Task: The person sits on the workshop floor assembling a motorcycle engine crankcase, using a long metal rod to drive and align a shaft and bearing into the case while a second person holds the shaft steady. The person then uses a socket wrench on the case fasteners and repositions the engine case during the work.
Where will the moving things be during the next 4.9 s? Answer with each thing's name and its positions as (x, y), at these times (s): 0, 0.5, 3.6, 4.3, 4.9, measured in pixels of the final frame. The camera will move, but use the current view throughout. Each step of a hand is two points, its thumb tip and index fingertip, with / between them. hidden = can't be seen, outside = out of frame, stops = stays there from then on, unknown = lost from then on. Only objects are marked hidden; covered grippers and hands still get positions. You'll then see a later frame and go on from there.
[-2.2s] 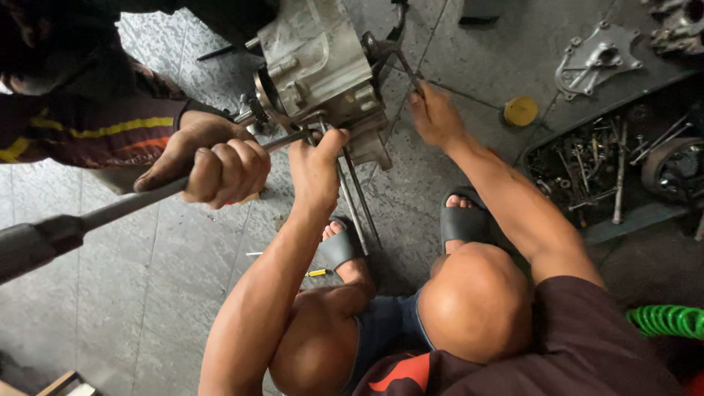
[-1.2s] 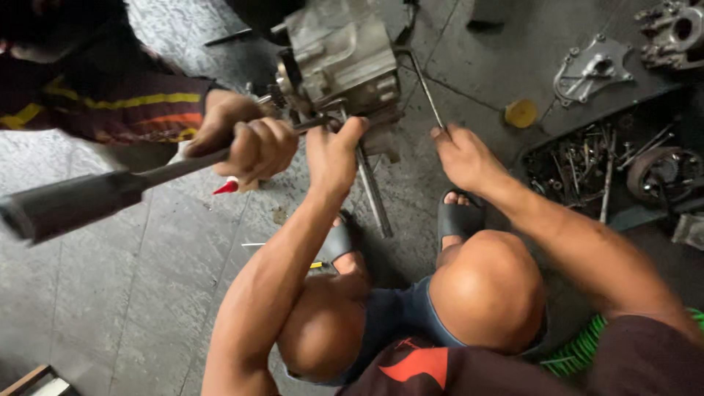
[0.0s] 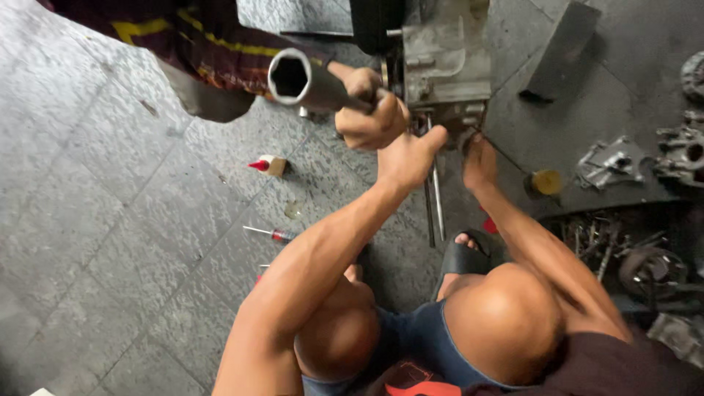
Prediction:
bent metal socket wrench: (480, 126) (490, 145) hidden (481, 143) (474, 150)
grey engine crankcase with long studs: (445, 68) (429, 90) hidden (446, 112) (429, 99)
left hand: (440, 131)/(417, 122) (425, 142)/(410, 151) (455, 133)/(416, 129) (439, 142)/(402, 138) (425, 148)/(413, 139)
right hand: (472, 124)/(462, 139) (479, 161)/(475, 175) (460, 128)/(456, 132) (455, 168)/(490, 135) (466, 154)/(461, 166)

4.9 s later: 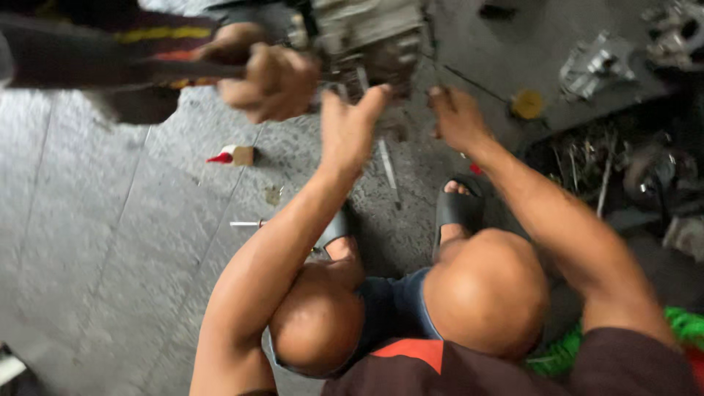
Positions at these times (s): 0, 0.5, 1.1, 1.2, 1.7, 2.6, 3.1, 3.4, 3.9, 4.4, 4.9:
bent metal socket wrench: (437, 79) (476, 45) (488, 38) (491, 37) (503, 30) (458, 113) (499, 69) (499, 69) (499, 69) (499, 69) (464, 58)
grey engine crankcase with long studs: (368, 31) (387, 35) outside outside (387, 23) (343, 14) (348, 26) outside stops
left hand: (378, 89)/(366, 83) (393, 52)/(385, 67) (445, 3)/(420, 36) (442, 1)/(419, 34) (397, 41)/(394, 66) (343, 86)/(342, 101) (343, 77)/(343, 79) (349, 76)/(347, 87) (350, 71)/(348, 87) (350, 72)/(349, 87) (348, 80)/(344, 96)
right hand: (434, 88)/(434, 103) (478, 52)/(474, 75) (489, 35)/(480, 52) (493, 34)/(484, 53) (511, 47)/(515, 72) (438, 100)/(440, 119) (436, 55)/(498, 6) (457, 92)/(532, 2) (425, 107)/(498, 37) (413, 85)/(456, 41) (410, 75)/(432, 30)

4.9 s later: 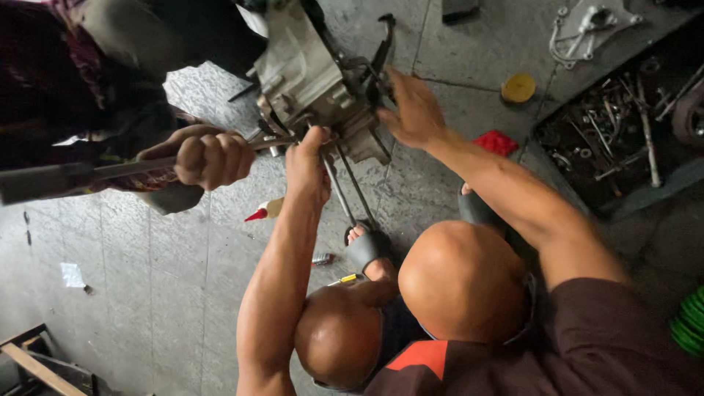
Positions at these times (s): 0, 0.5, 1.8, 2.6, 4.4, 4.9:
bent metal socket wrench: (386, 92) (405, 83) (455, 143) stops
long T-handle socket rod: (132, 168) (132, 168) (155, 212) (302, 146) hidden hidden
grey engine crankcase with long studs: (305, 72) (304, 77) (329, 88) (314, 59) (344, 103) (355, 106)
left hand: (323, 131)/(326, 143) (312, 127)/(327, 146) (348, 120)/(354, 100) (317, 82)/(299, 74) (373, 136)/(358, 132) (366, 140)/(358, 143)
right hand: (381, 107)/(386, 65) (402, 101)/(409, 94) (208, 155)/(221, 147) outside/(330, 13) unknown

